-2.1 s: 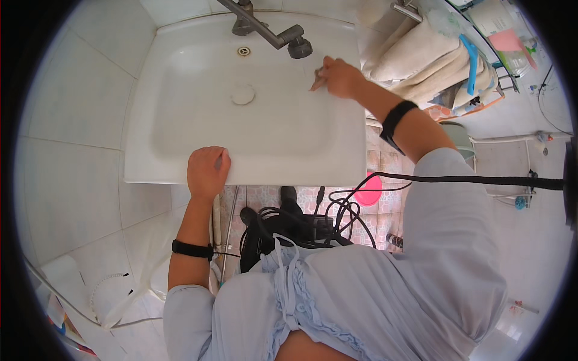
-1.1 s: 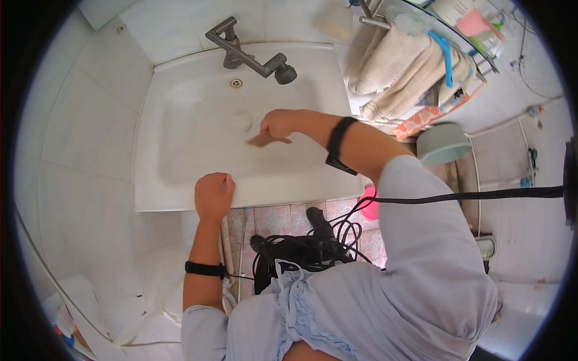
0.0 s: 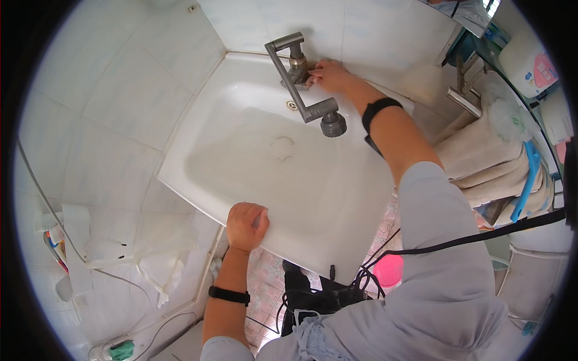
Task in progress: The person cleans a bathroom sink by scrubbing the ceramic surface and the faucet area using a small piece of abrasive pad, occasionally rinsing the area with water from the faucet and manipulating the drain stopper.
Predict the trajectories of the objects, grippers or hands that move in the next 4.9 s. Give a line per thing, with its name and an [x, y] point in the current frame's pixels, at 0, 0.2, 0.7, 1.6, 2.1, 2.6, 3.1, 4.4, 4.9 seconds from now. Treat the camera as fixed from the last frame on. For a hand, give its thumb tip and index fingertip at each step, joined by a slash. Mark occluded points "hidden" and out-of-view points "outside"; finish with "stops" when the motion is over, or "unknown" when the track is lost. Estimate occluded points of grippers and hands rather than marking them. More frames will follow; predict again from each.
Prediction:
brown abrasive pad: [310, 72] [306, 101] [314, 131] [352, 184] [338, 159] [343, 157] [333, 153] [259, 80] [289, 85]
left hand: [264, 211]/[263, 211] [261, 214]/[261, 214] [260, 211]/[260, 211] [295, 168]/[296, 147] [296, 155]/[301, 137] [329, 151]/[338, 143] [325, 152]/[332, 143] [266, 78]/[262, 76] [288, 87]/[290, 78]
right hand: [318, 81]/[313, 79] [322, 104]/[313, 101] [330, 120]/[324, 119] [358, 193]/[352, 185] [349, 149]/[346, 149] [350, 154]/[353, 147] [333, 151]/[340, 151] [356, 213]/[361, 193] [359, 218]/[362, 199]

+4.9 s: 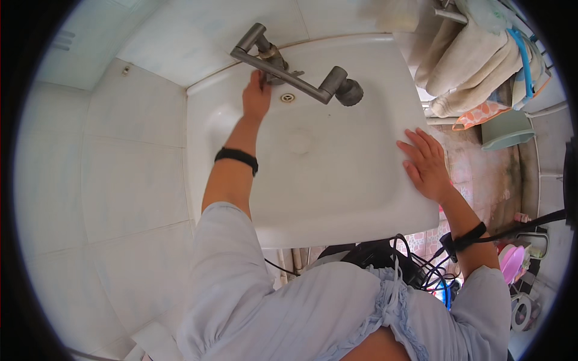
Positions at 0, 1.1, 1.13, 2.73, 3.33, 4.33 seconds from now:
brown abrasive pad: [265, 79] [292, 114] [282, 115] [317, 123] [255, 188] [237, 160]
left hand: [265, 82]/[261, 73] [288, 119]/[301, 112] [275, 118]/[290, 112] [317, 128]/[320, 122] [248, 189]/[258, 189] [238, 167]/[243, 159]

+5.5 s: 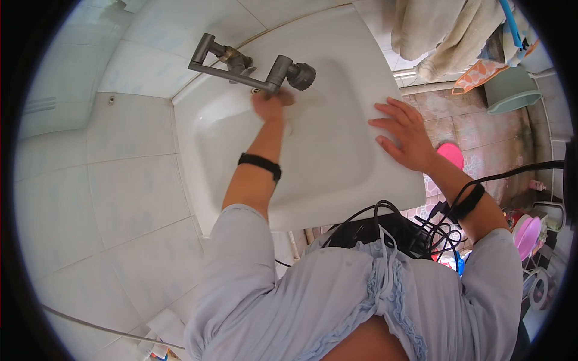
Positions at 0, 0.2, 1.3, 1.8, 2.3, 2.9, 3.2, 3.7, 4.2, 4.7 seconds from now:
brown abrasive pad: [282, 97] [227, 111] [251, 87] [250, 156] [263, 167] [267, 160] [269, 144] [274, 147] [274, 148] [255, 156]
round white drain stopper: [280, 129] [280, 129] [280, 129] [280, 129] [281, 130] [282, 129] [279, 126] [281, 125] [280, 124] [261, 131]
left hand: [273, 93]/[270, 90] [227, 110]/[227, 105] [251, 80]/[252, 76] [263, 138]/[268, 126] [268, 147]/[273, 143] [268, 144]/[273, 135] [276, 123]/[271, 123] [285, 133]/[278, 128] [282, 135]/[268, 111] [269, 141]/[254, 124]

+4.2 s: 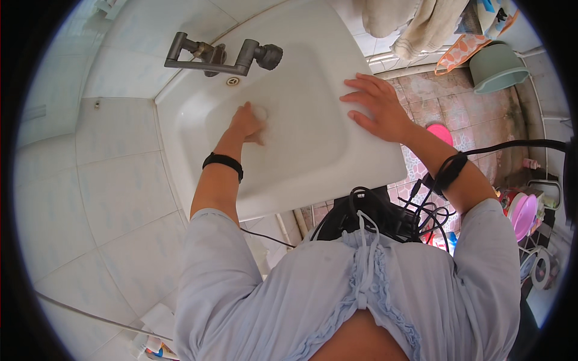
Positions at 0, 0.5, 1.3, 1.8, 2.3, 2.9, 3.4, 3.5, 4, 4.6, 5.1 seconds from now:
brown abrasive pad: [256, 137] [237, 146] [243, 142] [244, 142] [245, 140] [241, 146] [243, 141] [244, 138] [240, 132] stops
round white drain stopper: [259, 113] [240, 121] [252, 116] [254, 117] [255, 114] [254, 115] [252, 116] [253, 114] hidden hidden hidden
left hand: [262, 124]/[248, 102] [249, 130]/[234, 115] [255, 129]/[245, 107] [253, 128]/[249, 107] [255, 126]/[250, 103] [249, 131]/[244, 115] [252, 128]/[249, 112] [253, 128]/[252, 114] [244, 124]/[248, 112] stops
right hand: [356, 113]/[348, 100] [356, 113]/[348, 100] [356, 113]/[348, 100] [358, 113]/[348, 101] [358, 114]/[349, 102] [345, 117]/[340, 105] [345, 117]/[338, 106] unknown

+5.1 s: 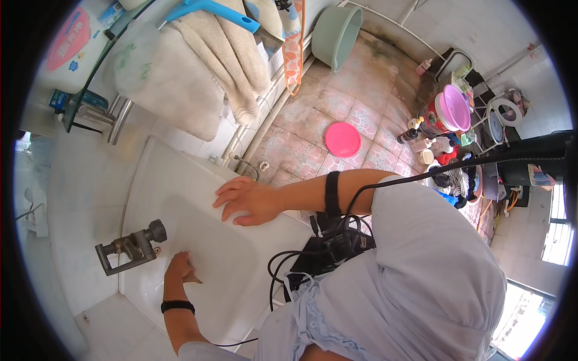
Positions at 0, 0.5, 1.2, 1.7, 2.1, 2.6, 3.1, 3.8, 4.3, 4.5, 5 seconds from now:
brown abrasive pad: [191, 277] [194, 274] [198, 277] [205, 276] [204, 280] [209, 268] [219, 310] [223, 318] stops
round white drain stopper: hidden hidden [191, 262] [194, 262] [196, 261] [194, 261] [192, 261] [193, 255] [195, 244] [191, 245] [197, 254]
left hand: [192, 270]/[189, 259] [195, 266]/[191, 263] [193, 266]/[188, 265] [198, 259]/[191, 260] [196, 263]/[192, 262] [200, 260]/[194, 256] [207, 304]/[198, 299] [212, 322]/[203, 318] stops
right hand: [240, 222]/[230, 221] [241, 221]/[230, 220] [240, 221]/[229, 219] [240, 220]/[230, 220] [241, 221]/[231, 220] [241, 216]/[229, 217] [211, 250]/[205, 257] [207, 249]/[190, 255] [210, 239]/[190, 240] [208, 240]/[187, 241] [207, 243]/[192, 251]

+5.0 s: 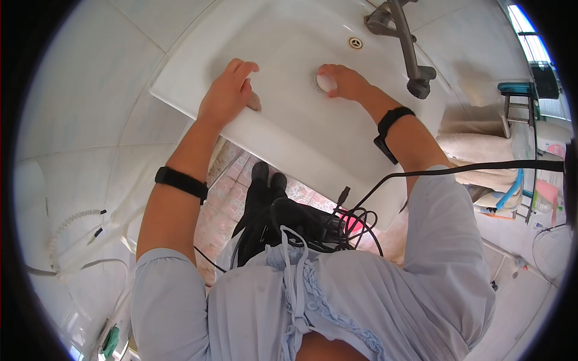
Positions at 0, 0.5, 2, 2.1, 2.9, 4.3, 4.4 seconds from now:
right hand: [331, 95]/[323, 73] [332, 96]/[316, 75] [318, 83]/[334, 80] [317, 83]/[333, 80] [323, 83]/[337, 76] [334, 90]/[318, 74] [335, 89]/[318, 74]

